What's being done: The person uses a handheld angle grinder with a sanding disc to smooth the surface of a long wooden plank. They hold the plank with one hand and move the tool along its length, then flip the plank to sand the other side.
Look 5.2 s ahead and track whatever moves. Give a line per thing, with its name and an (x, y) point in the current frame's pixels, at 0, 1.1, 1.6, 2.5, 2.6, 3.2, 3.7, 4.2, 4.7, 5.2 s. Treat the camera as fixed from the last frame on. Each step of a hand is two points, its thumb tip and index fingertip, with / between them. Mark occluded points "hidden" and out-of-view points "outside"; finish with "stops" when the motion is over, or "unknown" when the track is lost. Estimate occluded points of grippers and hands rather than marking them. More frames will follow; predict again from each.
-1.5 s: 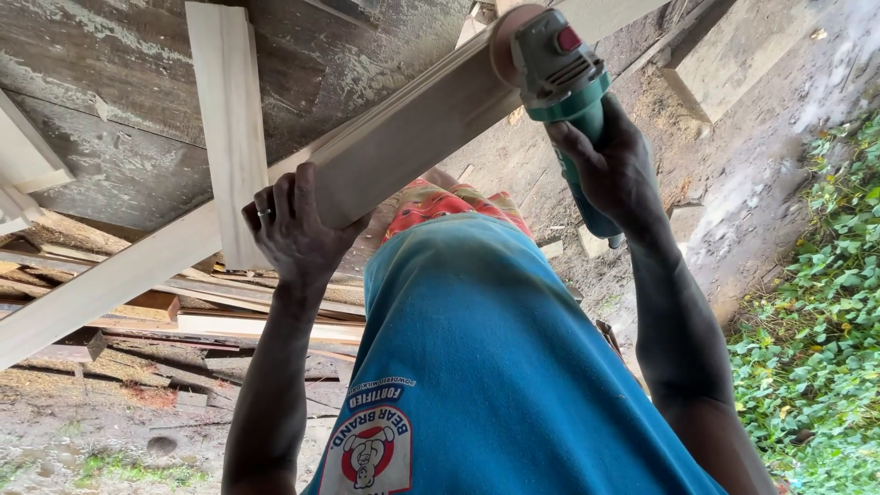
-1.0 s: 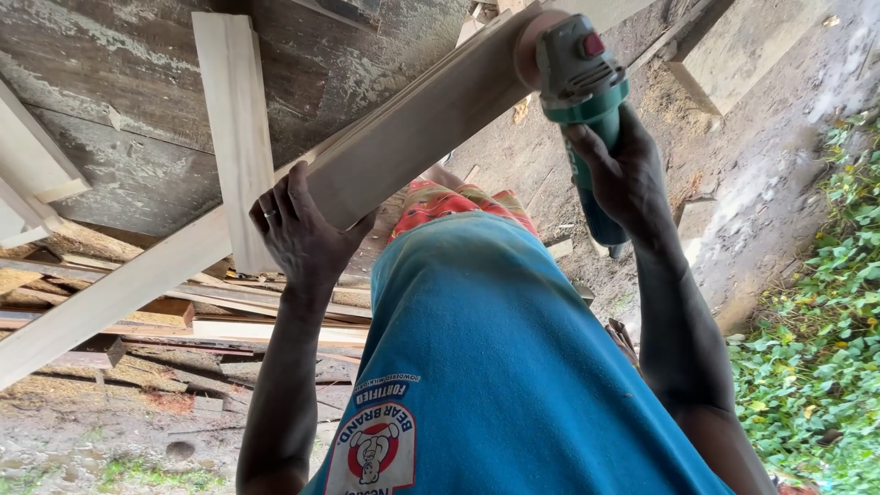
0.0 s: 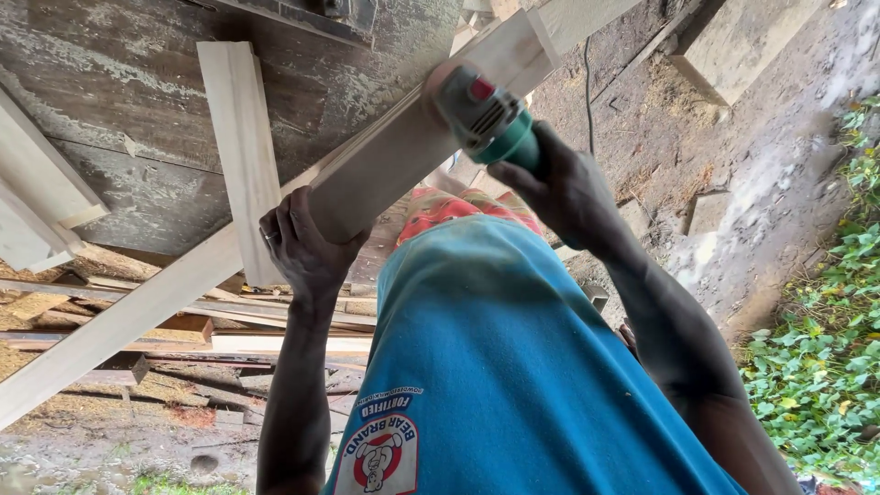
green angle grinder: (491, 124) (514, 151) (480, 185) (579, 116) (588, 111) (535, 156) (431, 190) (527, 106) (570, 97) (574, 116)
pale wooden plank: (417, 138) (425, 135) (426, 123) (423, 134) (421, 131) (428, 130) (437, 116) (422, 132) stops
left hand: (375, 214)/(310, 188) (384, 213)/(310, 184) (372, 211)/(311, 187) (386, 223)/(312, 187) (385, 225)/(312, 187) (385, 217)/(308, 187) (355, 217)/(313, 189) (376, 214)/(309, 188) stops
right hand: (485, 171)/(509, 143) (511, 194)/(527, 175) (481, 228)/(504, 182) (560, 139)/(575, 130) (568, 131)/(581, 126) (520, 189)/(540, 165) (436, 231)/(457, 179) (510, 145)/(532, 125) (557, 120)/(561, 105) (561, 136)/(566, 125)

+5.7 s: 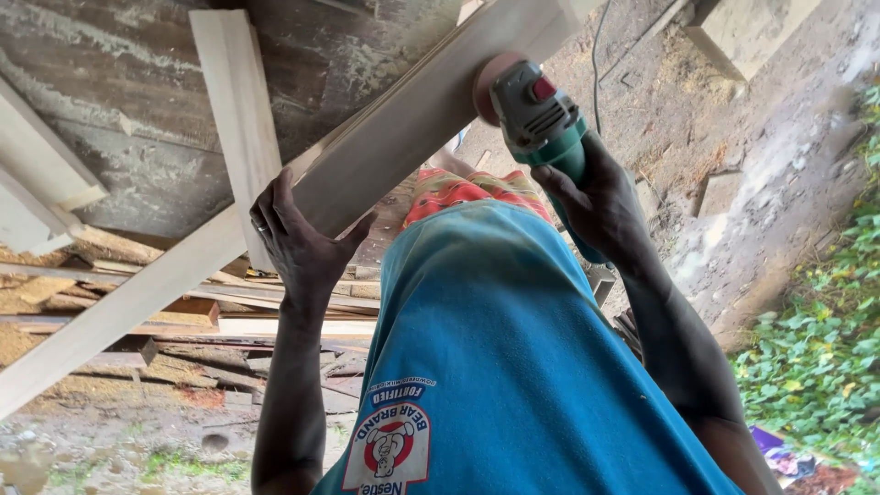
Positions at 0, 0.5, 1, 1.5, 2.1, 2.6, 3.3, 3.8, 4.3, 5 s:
green angle grinder: (547, 138) (437, 196) (451, 153) (548, 80) (695, 105) (673, 203) (676, 164) (682, 162) (686, 159) (682, 179)
pale wooden plank: (426, 117) (425, 115) (438, 94) (422, 116) (427, 110) (381, 114) (231, 146) stops
darker brown wooden plank: (25, 217) (25, 217) (25, 217) (25, 217) (25, 217) (25, 217) (25, 217) outside outside hidden
left hand: (381, 213)/(288, 171) (337, 226)/(288, 189) (348, 224)/(292, 188) (346, 230)/(294, 186) (391, 217)/(310, 170) (374, 185)/(302, 155) (186, 170)/(126, 194) (58, 179)/outside outside/(2, 167) (276, 276)/(219, 199)
right hand: (529, 162)/(546, 145) (437, 242)/(461, 192) (452, 200)/(477, 146) (530, 122)/(549, 101) (689, 107)/(683, 118) (688, 188)/(672, 178) (650, 172)/(664, 161) unknown

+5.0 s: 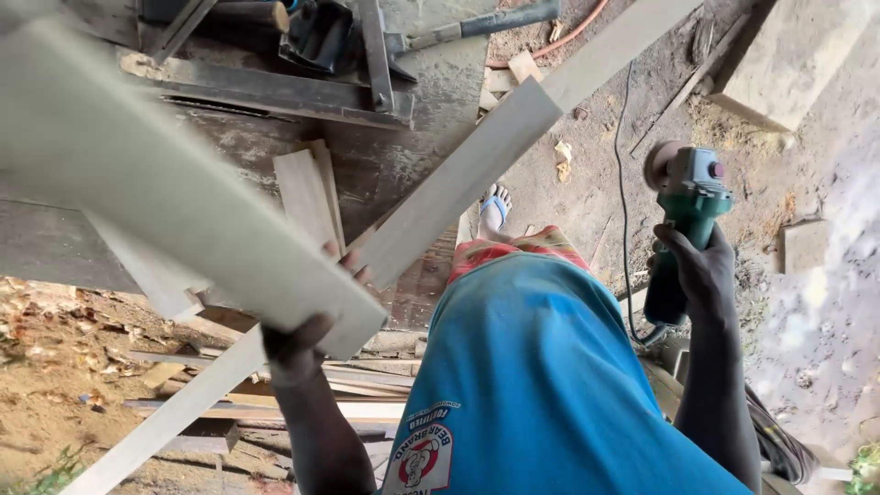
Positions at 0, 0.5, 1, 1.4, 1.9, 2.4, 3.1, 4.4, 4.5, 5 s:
green angle grinder: (687, 220) (687, 218) (602, 184) (526, 208) (481, 236) (535, 197) (604, 165) (482, 240) (491, 228) (544, 178)
darker brown wooden plank: (172, 193) (436, 178) (449, 175) (452, 172) (446, 180) (441, 184) (455, 178) (433, 185) (433, 184) (441, 184)
left hand: (333, 322)/(295, 266) (432, 243)/(409, 197) (445, 249)/(381, 199) (436, 250)/(372, 219) (428, 247)/(370, 219) (437, 250)/(370, 222) (439, 249)/(370, 222) (414, 264)/(354, 236) stops
right hand: (660, 232)/(674, 229) (658, 231)/(673, 222) (588, 209)/(604, 200) (525, 240)/(548, 225) (488, 270)/(506, 230) (535, 233)/(553, 211) (591, 178)/(601, 167) (489, 273)/(503, 229) (496, 264)/(513, 224) (541, 213)/(559, 197)

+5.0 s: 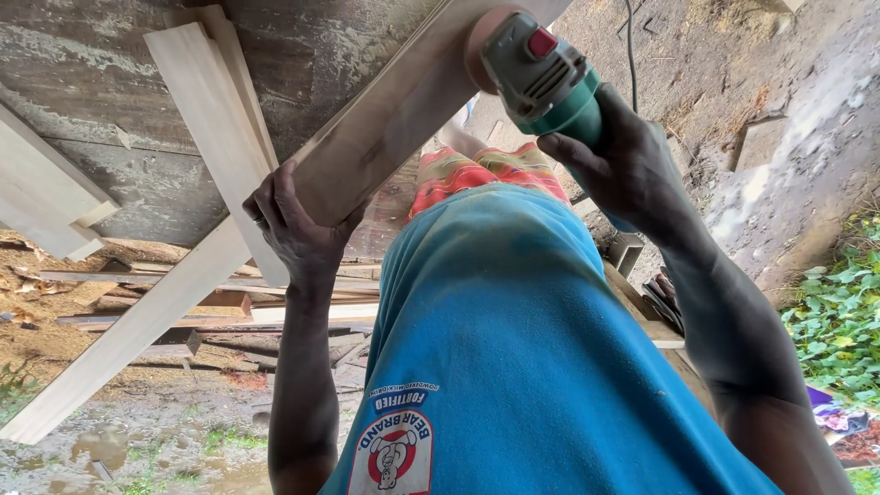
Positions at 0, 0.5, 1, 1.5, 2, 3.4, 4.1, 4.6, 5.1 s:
green angle grinder: (550, 89) (582, 76) (628, 61) (550, 97) (453, 167) (600, 42) (475, 137) (448, 128) (523, 49)
darker brown wooden plank: (408, 99) (412, 96) (420, 93) (424, 86) (427, 77) (420, 85) (426, 80) (432, 66) (422, 88)
right hand: (544, 144)/(565, 115) (570, 116)/(582, 79) (609, 89)/(622, 80) (534, 151)/(560, 122) (460, 218)/(479, 161) (580, 80)/(589, 58) (482, 190)/(505, 140) (454, 182)/(477, 121) (513, 110)/(538, 85)

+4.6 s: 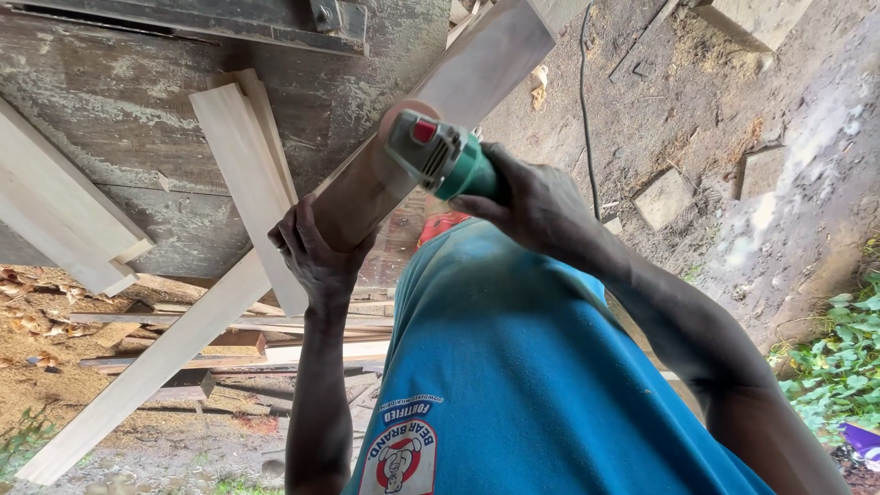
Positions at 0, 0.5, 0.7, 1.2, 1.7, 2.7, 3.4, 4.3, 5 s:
green angle grinder: (447, 159) (508, 91) (533, 79) (572, 68) (586, 97) (426, 193) (547, 71) (458, 196) (663, 87)
darker brown wooden plank: (433, 110) (425, 129) (425, 128) (424, 127) (429, 130) (430, 116) (416, 131) (433, 119) (435, 132)
left hand: (379, 223)/(311, 197) (382, 230)/(308, 197) (382, 229)/(308, 198) (382, 229)/(309, 197) (383, 231)/(312, 194) (377, 220)/(312, 195) (383, 227)/(310, 196) (383, 229)/(312, 195) (399, 243)/(316, 193)
right hand: (454, 206)/(473, 154) (503, 141)/(525, 121) (523, 121)/(539, 104) (553, 92)/(563, 80) (565, 113)/(581, 110) (434, 237)/(455, 183) (532, 112)/(547, 96) (469, 238)/(491, 188) (634, 103)/(647, 92)

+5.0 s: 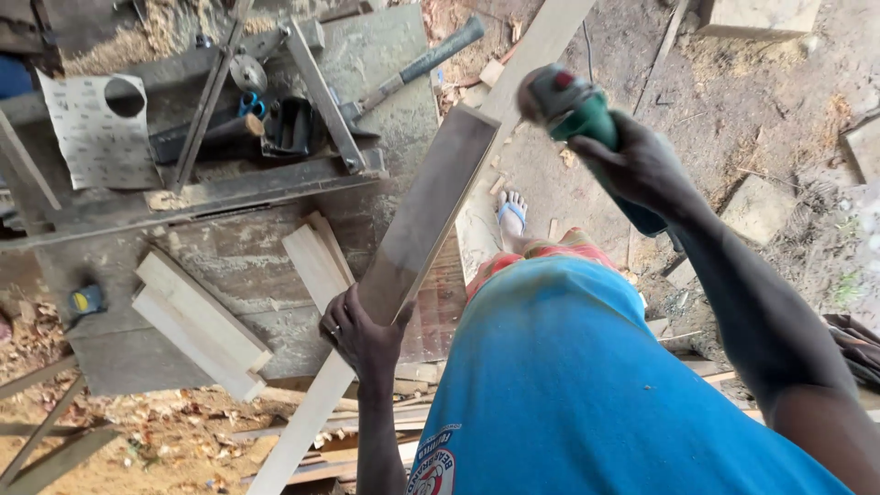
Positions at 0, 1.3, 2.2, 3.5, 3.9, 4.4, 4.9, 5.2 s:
green angle grinder: (584, 124) (617, 187) (435, 262) (468, 163) (481, 153) (426, 252) (434, 213) (443, 178)
darker brown wooden plank: (429, 213) (406, 241) (412, 223) (412, 232) (415, 229) (413, 219) (405, 233) (408, 233)
left hand: (420, 304)/(353, 281) (399, 288)/(404, 284) (399, 315)/(354, 296) (409, 304)/(356, 294) (411, 306)/(356, 294) (394, 311)/(352, 295) stops
right hand: (559, 144)/(580, 130) (593, 191)/(601, 190) (447, 296)/(461, 264) (462, 183)/(478, 168) (473, 174)/(485, 159) (437, 283)/(450, 241) (440, 247)/(456, 211) (441, 209)/(462, 185)

